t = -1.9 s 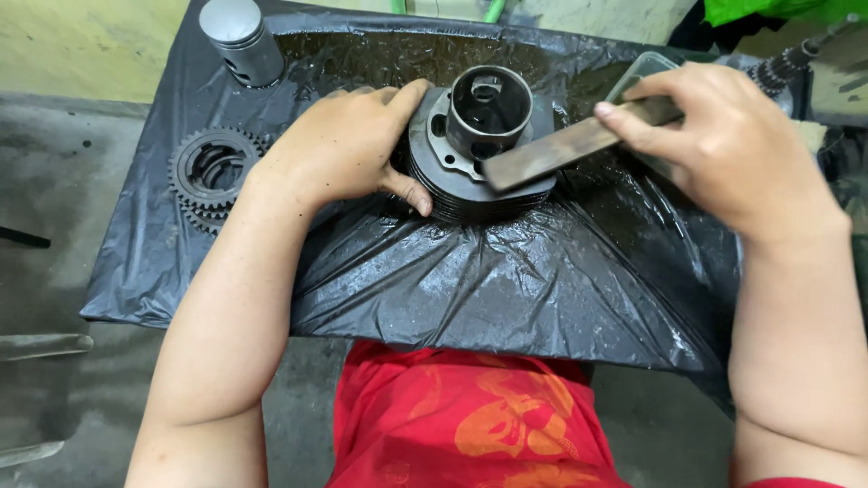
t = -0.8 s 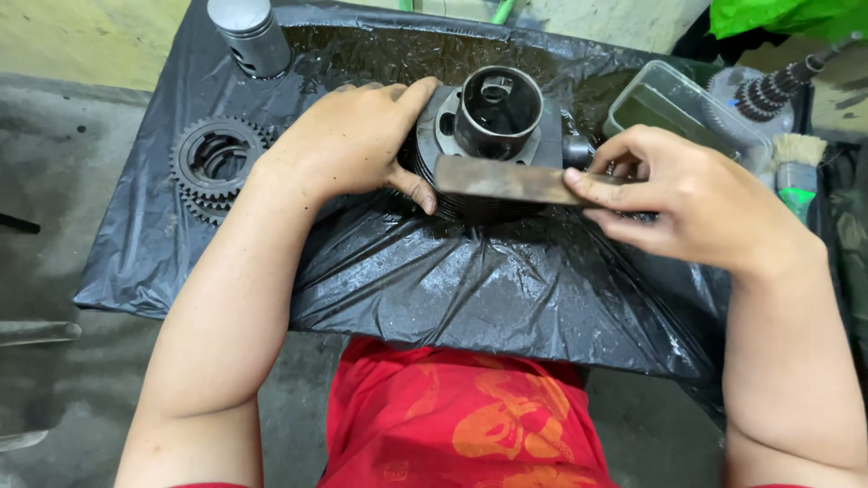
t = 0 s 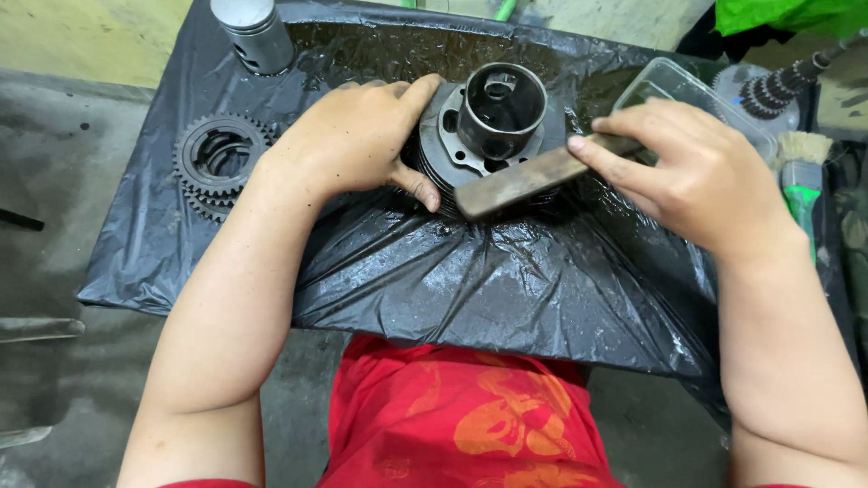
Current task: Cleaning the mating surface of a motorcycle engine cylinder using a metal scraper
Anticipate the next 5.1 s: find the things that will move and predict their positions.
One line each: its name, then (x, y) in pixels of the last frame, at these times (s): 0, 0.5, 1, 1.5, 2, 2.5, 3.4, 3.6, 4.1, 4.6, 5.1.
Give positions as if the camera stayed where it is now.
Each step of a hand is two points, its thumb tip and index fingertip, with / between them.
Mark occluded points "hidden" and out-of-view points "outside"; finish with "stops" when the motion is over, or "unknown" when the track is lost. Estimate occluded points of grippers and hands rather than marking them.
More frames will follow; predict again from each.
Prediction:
flat metal scraper bar: (564, 163) (597, 135) (608, 119) (614, 123) (622, 120) (596, 144) (566, 153) (625, 125) (582, 145) (553, 151) (590, 132)
left hand: (436, 218)/(433, 82) (437, 217)/(433, 87) (437, 217)/(433, 85) (435, 217)/(432, 92) (435, 217)/(432, 90) (434, 217)/(430, 98) (437, 217)/(433, 86) (437, 218)/(430, 92) stops
right hand: (600, 151)/(576, 142) (616, 125)/(601, 116) (620, 114)/(612, 96) (634, 111)/(618, 101) (656, 104)/(626, 107) (648, 129)/(597, 128) (617, 139)/(593, 144) (667, 112)/(654, 114) (614, 137)/(615, 141) (595, 134)/(579, 143) (623, 115)/(614, 119)

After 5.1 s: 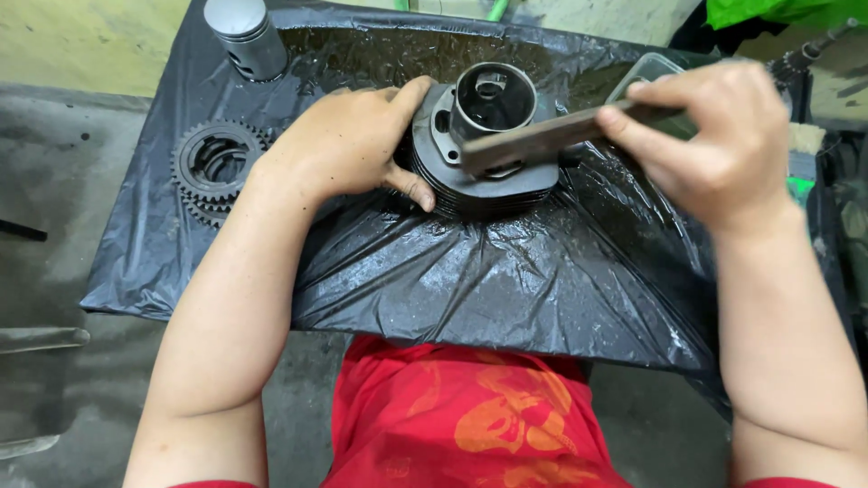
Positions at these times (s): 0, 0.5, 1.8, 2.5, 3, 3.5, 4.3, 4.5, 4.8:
flat metal scraper bar: (580, 129) (613, 110) (586, 138) (616, 133) (558, 182) (538, 187) (548, 184) (562, 190) (534, 197)
right hand: (613, 112)/(604, 116) (654, 87)/(633, 91) (630, 127)/(585, 120) (692, 124)/(621, 118) (607, 219)/(572, 173) (580, 225)/(546, 179) (589, 216)/(571, 185) (612, 226)/(592, 194) (588, 231)/(564, 202)

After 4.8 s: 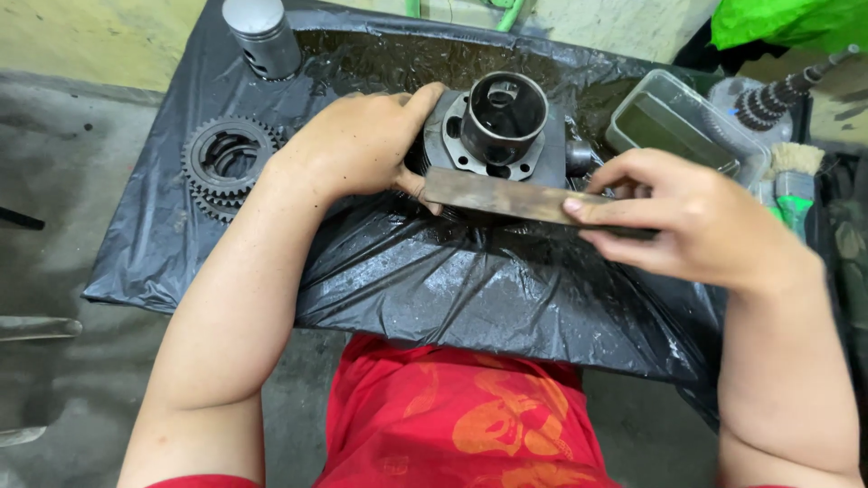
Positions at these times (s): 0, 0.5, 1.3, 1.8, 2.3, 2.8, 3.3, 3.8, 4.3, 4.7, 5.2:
flat metal scraper bar: (542, 203) (581, 185) (595, 146) (605, 142) (585, 155) (577, 165) (573, 167) (603, 150) (583, 164) (576, 200) (520, 223)
left hand: (433, 214)/(436, 95) (442, 220)/(432, 103) (442, 220)/(432, 106) (443, 221)/(436, 101) (441, 221)/(433, 104) (440, 220)/(436, 105) (440, 220)/(436, 105) (439, 221)/(436, 101) (442, 221)/(436, 105) (430, 224)/(436, 92) (417, 221)/(432, 97)
right hand: (594, 240)/(572, 210) (632, 212)/(606, 185) (653, 139)/(591, 116) (645, 139)/(597, 96) (636, 142)/(573, 112) (624, 146)/(563, 123) (632, 137)/(569, 116) (655, 137)/(602, 98) (653, 153)/(586, 150) (629, 226)/(597, 198) (565, 256)/(541, 228)

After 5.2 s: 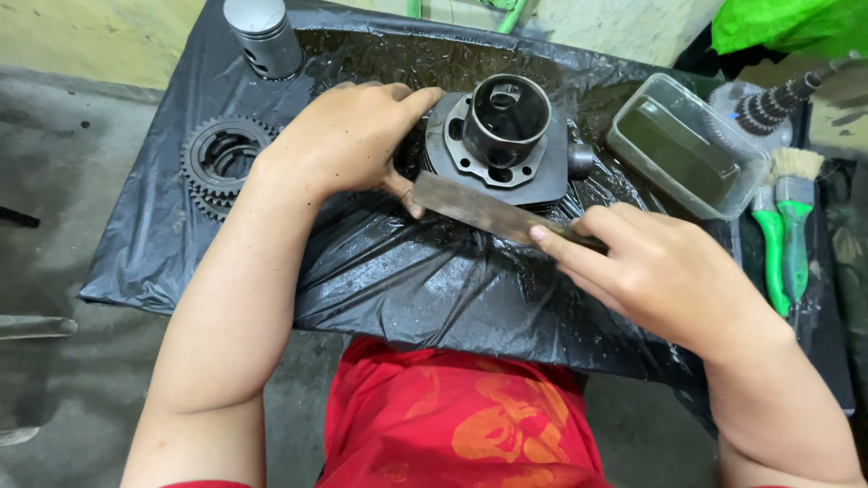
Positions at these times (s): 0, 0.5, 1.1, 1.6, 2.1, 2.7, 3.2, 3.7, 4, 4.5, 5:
flat metal scraper bar: (522, 226) (526, 230) (543, 235) (526, 230) (514, 231) (536, 246) (556, 241) (498, 230) (520, 245) (549, 221) (562, 203)
left hand: (418, 223)/(433, 100) (402, 198)/(433, 91) (404, 213)/(425, 84) (401, 207)/(429, 82) (399, 190)/(427, 87) (406, 202)/(427, 82) (405, 205)/(430, 86) (386, 179)/(419, 66) (380, 153)/(415, 69) (409, 153)/(419, 85) (412, 158)/(423, 82)
right hand: (567, 259)/(543, 232) (578, 264)/(540, 241) (582, 264)/(595, 224) (558, 262)/(566, 229) (538, 254)/(568, 252) (568, 269)/(596, 264) (591, 262)/(604, 251) (523, 258)/(563, 262) (547, 270)/(585, 270) (589, 222)/(617, 208) (599, 193)/(628, 172)

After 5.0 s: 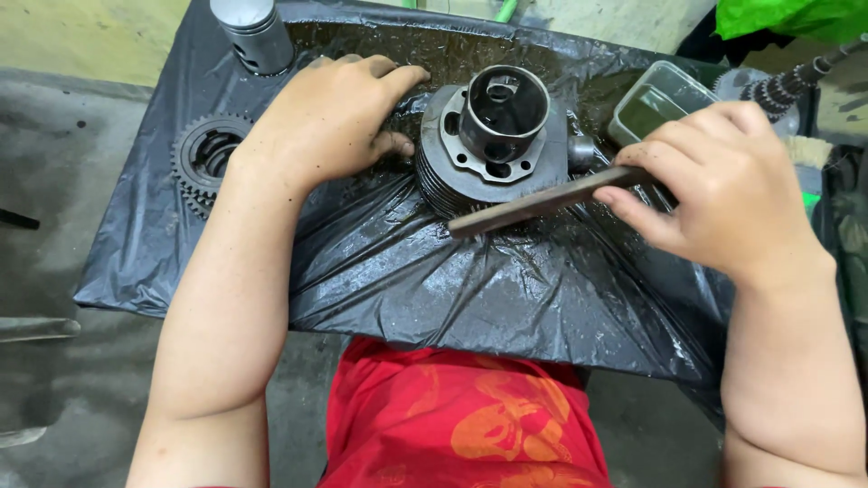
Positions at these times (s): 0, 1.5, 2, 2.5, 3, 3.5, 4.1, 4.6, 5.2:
flat metal scraper bar: (560, 197) (555, 213) (537, 220) (513, 220) (506, 219) (548, 226) (546, 228) (515, 234) (506, 238)
right hand: (598, 185)/(628, 164) (584, 233)/(609, 219) (557, 235)/(591, 221) (532, 235)/(560, 219) (530, 237)/(551, 220) (577, 241)/(608, 231) (568, 242)/(576, 222) (529, 247)/(548, 232) (522, 257)/(553, 253)

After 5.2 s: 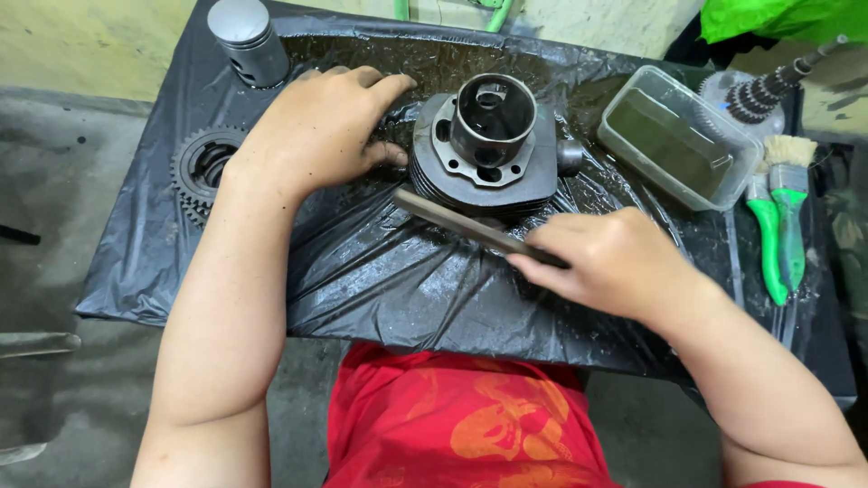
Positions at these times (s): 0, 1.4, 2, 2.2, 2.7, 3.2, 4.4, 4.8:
flat metal scraper bar: (499, 241) (524, 226) (520, 224) (516, 224) (546, 197) (565, 184) (554, 168) (553, 175)
right hand: (515, 259)/(546, 255) (558, 237)/(579, 220) (557, 235)/(589, 224) (547, 234)/(569, 219) (594, 192)/(592, 169) (609, 199)/(591, 143) (594, 142)/(565, 129) (594, 146)/(562, 137)

